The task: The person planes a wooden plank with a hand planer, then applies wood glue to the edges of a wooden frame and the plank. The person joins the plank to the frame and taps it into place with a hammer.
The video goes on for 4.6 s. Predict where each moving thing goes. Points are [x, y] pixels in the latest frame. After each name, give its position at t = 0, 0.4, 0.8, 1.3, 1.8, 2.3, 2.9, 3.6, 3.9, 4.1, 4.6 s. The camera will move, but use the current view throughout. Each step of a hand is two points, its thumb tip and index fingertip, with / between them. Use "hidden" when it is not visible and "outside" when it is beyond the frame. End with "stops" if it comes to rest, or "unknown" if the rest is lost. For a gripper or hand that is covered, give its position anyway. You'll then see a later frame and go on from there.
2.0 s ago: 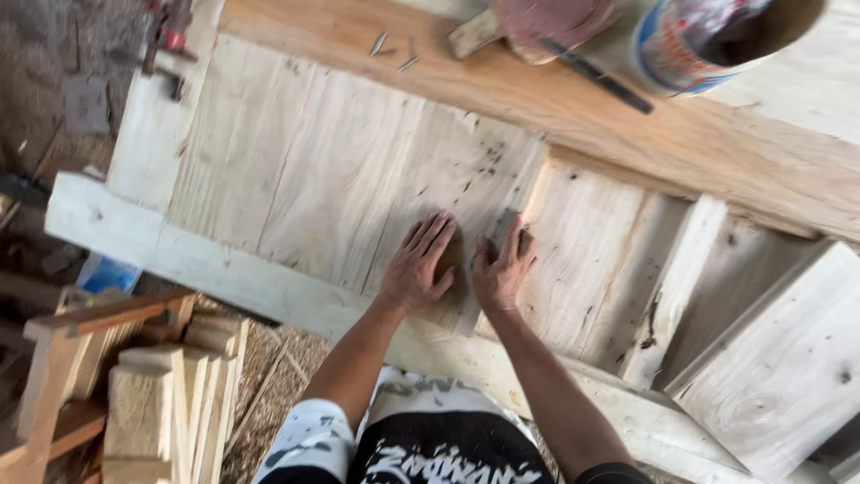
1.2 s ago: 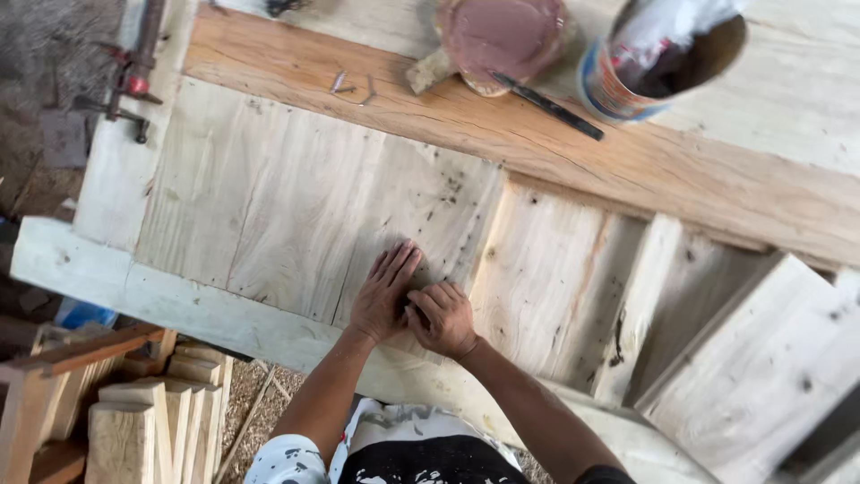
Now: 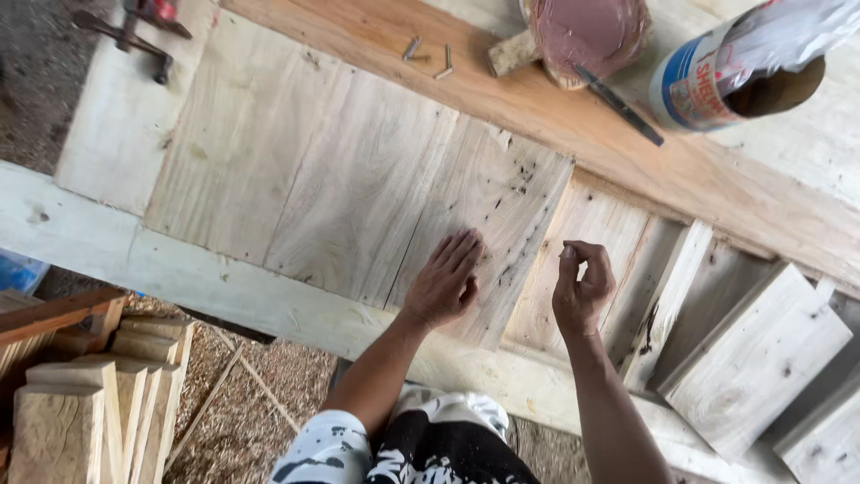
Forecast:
black claw hammer: outside outside outside outside outside outside outside [552, 449] [494, 387] [517, 415] [526, 418]
left hand: [473, 274]/[480, 238] [470, 271]/[482, 241] [470, 273]/[481, 244] [473, 282]/[476, 247] [480, 285]/[488, 256] [484, 289]/[490, 259] [476, 283]/[487, 247] stops
right hand: [571, 246]/[569, 244] [541, 283]/[540, 280] [579, 288]/[578, 291] [519, 206]/[527, 215] outside outside outside [537, 443]/[544, 429] [488, 397]/[501, 391] [495, 413]/[508, 402] [499, 414]/[510, 402]

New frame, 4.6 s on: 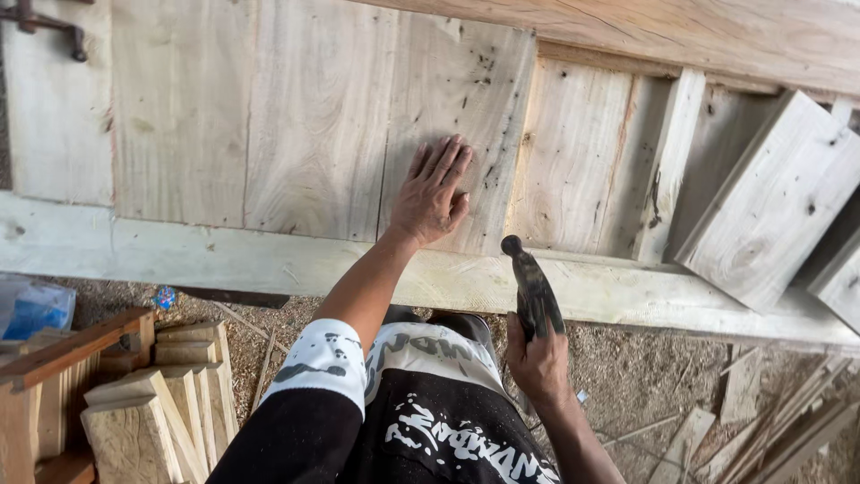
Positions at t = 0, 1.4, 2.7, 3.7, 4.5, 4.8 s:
black claw hammer: [537, 307] [492, 308] [518, 291] [518, 313] [496, 282] [517, 296]
pale wooden plank with dark specks: [457, 134] [454, 126] [453, 126] [450, 129] [449, 115] [454, 120]
left hand: [465, 190]/[467, 143] [456, 181]/[466, 138] [471, 182]/[475, 132] [431, 216]/[475, 142] [426, 207]/[476, 136] [427, 208]/[477, 137]
right hand: [510, 311]/[521, 299] [484, 324]/[509, 307] [503, 307]/[522, 287] [498, 316]/[516, 303] [485, 285]/[500, 287] [492, 297]/[505, 294]

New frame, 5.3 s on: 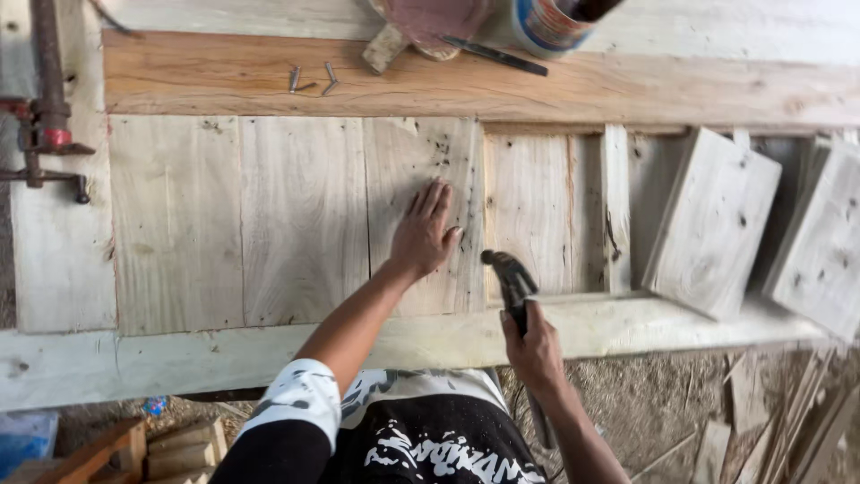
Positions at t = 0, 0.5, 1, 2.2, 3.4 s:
black claw hammer: [520, 320] [521, 163] [503, 156] [456, 129] [546, 240]
pale wooden plank with dark specks: [423, 215] [431, 206] [429, 199] [424, 196] [426, 203]
right hand: [508, 316]/[516, 309] [504, 170]/[520, 146] [497, 170]/[508, 165] [453, 146]/[467, 129] [533, 224]/[537, 237]

